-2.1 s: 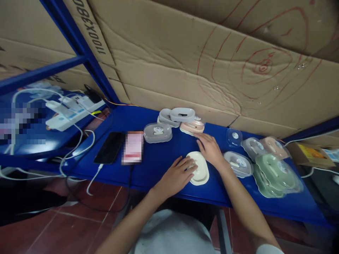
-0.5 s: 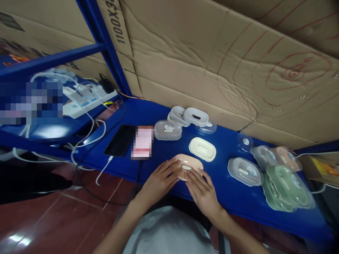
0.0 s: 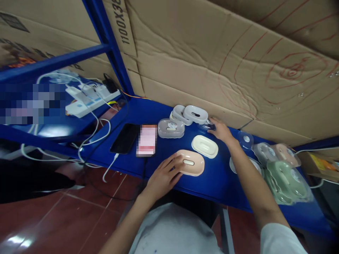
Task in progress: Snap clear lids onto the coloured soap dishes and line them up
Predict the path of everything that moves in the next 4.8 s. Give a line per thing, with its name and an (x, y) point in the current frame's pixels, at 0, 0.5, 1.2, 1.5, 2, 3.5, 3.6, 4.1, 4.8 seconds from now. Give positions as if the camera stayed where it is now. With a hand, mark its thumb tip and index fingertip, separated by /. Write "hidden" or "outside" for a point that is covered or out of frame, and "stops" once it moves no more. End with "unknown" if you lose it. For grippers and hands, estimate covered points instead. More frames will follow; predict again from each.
peach soap dish: (190, 163) (192, 163) (191, 163) (191, 163) (188, 155) (177, 145) stops
grey oval soap dish: (195, 114) (195, 114) (195, 114) (195, 114) (195, 114) (198, 166) (197, 166) (197, 170) (196, 169)
grey oval soap dish: (181, 114) (181, 114) (181, 114) (181, 114) (181, 114) (181, 114) (181, 114) (183, 114) (206, 131)
clear lid with sticker: (207, 126) (215, 134) (193, 163) (194, 162) (189, 153) (179, 143) stops
left hand: (180, 173)/(186, 166) (184, 175)/(188, 161) (184, 176)/(187, 163) (184, 175)/(189, 162) (185, 165)/(184, 152) (191, 180)/(196, 171) (189, 180)/(196, 172) (189, 182)/(194, 172) (188, 182)/(193, 176)
right hand: (208, 130)/(208, 118) (217, 149)/(218, 137) (201, 181)/(196, 170) (202, 180)/(198, 169) (201, 165)/(197, 151) (207, 189)/(199, 177) (206, 188)/(197, 177) (188, 123)/(187, 117) (212, 155)/(213, 140)

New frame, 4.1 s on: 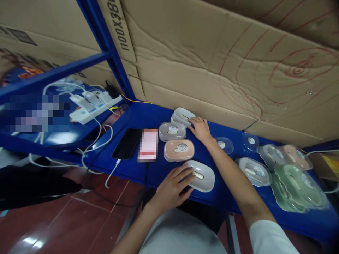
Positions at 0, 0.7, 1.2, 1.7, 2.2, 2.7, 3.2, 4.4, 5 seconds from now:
cream oval base tray: (182, 119) (182, 119) (182, 119) (182, 119) (182, 119) (182, 119) (182, 119) (191, 125) (210, 184)
grey oval soap dish: (199, 176) (199, 175) (201, 176) (204, 177) (205, 176) (207, 179) (225, 152) (229, 139) (229, 139)
grey oval soap dish: (184, 117) (207, 136) (207, 136) (207, 136) (207, 136) (207, 136) (207, 136) (202, 182) (212, 169)
clear lid with sticker: (223, 145) (221, 143) (227, 146) (204, 177) (205, 175) (206, 178) (224, 149) (230, 138) (230, 138)
left hand: (191, 188)/(197, 177) (191, 187)/(195, 182) (192, 188)/(199, 182) (196, 189)/(199, 168) (197, 189)/(201, 168) (198, 191)/(203, 170) (208, 157)/(211, 149) (195, 196)/(200, 182) (204, 185)/(209, 173)
right hand: (190, 125)/(188, 119) (215, 158)/(216, 142) (220, 153)/(227, 140) (204, 194)/(203, 173) (203, 192)/(201, 173) (206, 195)/(203, 176) (227, 160)/(227, 146) (193, 136)/(192, 132) (235, 178)/(233, 163)

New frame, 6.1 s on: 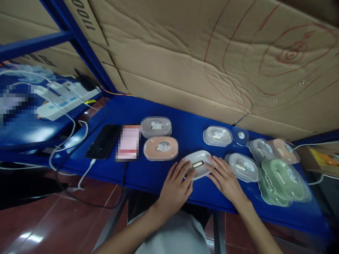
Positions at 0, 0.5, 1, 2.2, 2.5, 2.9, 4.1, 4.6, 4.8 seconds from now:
grey oval soap dish: (218, 136) (218, 136) (218, 136) (218, 136) (218, 136) (218, 136) (208, 137) (205, 134) (205, 135)
grey oval soap dish: (198, 164) (190, 166) (183, 172) (192, 167) (191, 168) (192, 167) stops
clear lid with sticker: (218, 134) (218, 134) (218, 134) (218, 134) (218, 134) (218, 134) (209, 134) (206, 131) (206, 123)
clear lid with sticker: (240, 136) (240, 136) (239, 134) (224, 138) (193, 161) (194, 162) (195, 165) stops
grey oval soap dish: (156, 127) (156, 127) (156, 127) (156, 127) (156, 127) (156, 127) (157, 127) (174, 118) (176, 124)
clear lid with sticker: (157, 125) (157, 125) (157, 125) (157, 125) (157, 125) (157, 125) (157, 125) (174, 115) (174, 111)
left hand: (190, 180)/(196, 171) (182, 182)/(187, 171) (172, 184)/(178, 176) (180, 177)/(185, 166) (180, 178)/(177, 155) (181, 178)/(176, 154) (164, 138)/(163, 128) (172, 124)/(176, 111) (172, 114)/(175, 109)
right hand: (209, 174)/(203, 164) (231, 149)/(230, 142) (233, 137)/(239, 132) (223, 155)/(230, 140) (206, 182)/(197, 173) (196, 176)/(195, 161) (209, 140)/(208, 128) (206, 138)/(205, 123) (212, 128)/(208, 122)

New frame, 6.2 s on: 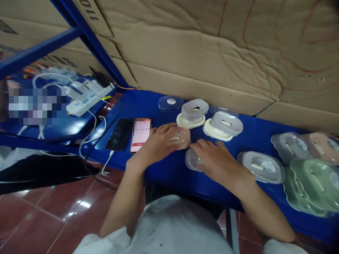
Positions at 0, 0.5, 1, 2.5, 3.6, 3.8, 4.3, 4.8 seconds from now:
peach soap dish: (177, 138) (178, 138) (180, 138) (176, 125) stops
cream oval base tray: hidden hidden (187, 149) (171, 146) stops
grey oval soap dish: (197, 159) (205, 141) (211, 141) (213, 140) (208, 142) stops
clear lid with sticker: (176, 135) (172, 127) (157, 116) stops
clear lid with sticker: (198, 157) (206, 138) (211, 136) (218, 120) stops
grey oval soap dish: (261, 167) (261, 167) (261, 167) (261, 167) (249, 164) (250, 164) (246, 163) (251, 136)
left hand: (177, 144)/(183, 130) (179, 144)/(183, 137) (180, 144)/(184, 137) (207, 164)/(212, 157) (162, 155)/(162, 144) (148, 146)/(133, 133) (145, 148)/(137, 143) (146, 147)/(133, 136)
right hand: (202, 163)/(192, 149) (213, 142)/(197, 131) (207, 149)/(200, 140) (212, 143)/(207, 136) (249, 176)/(248, 164) (245, 177)/(246, 164) (242, 177)/(241, 164) (248, 151)/(245, 140)

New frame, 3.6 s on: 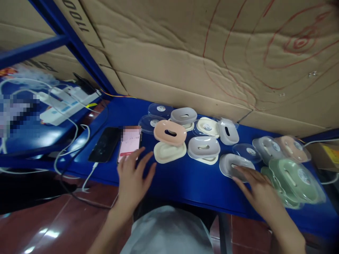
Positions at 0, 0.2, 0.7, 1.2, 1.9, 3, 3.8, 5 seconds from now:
grey oval soap dish: (236, 167) (237, 167) (234, 166) (236, 140) (236, 124) stops
cream oval base tray: hidden hidden (224, 178) (224, 178) (222, 172) (219, 154) stops
green scalloped soap dish: (293, 179) (293, 179) (293, 179) (293, 179) (293, 179) (292, 174) (187, 167) (211, 116)
clear scalloped lid with sticker: (298, 176) (298, 176) (298, 176) (298, 176) (298, 176) (297, 171) (210, 124) hidden
left hand: (153, 164)/(154, 153) (138, 155)/(123, 142) (136, 158)/(127, 153) (137, 156)/(122, 146) (185, 173)/(192, 164) (176, 167)/(181, 158) (187, 176)/(170, 148) (187, 127)/(182, 112)
right hand: (236, 178)/(235, 167) (233, 180)/(233, 167) (230, 180)/(229, 167) (234, 155)/(231, 145) (221, 187)/(222, 171) (283, 177)/(306, 165) (203, 129)/(206, 112) (208, 135)/(202, 126)

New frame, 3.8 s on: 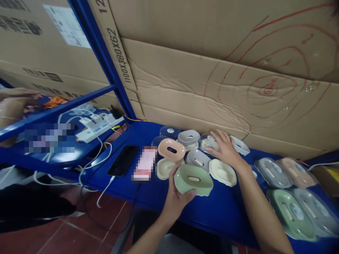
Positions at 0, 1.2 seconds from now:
green scalloped soap dish: (193, 181) (212, 137)
left hand: (194, 188)/(179, 164) (193, 145)/(189, 134)
right hand: (206, 148)/(208, 134) (211, 152)/(205, 145)

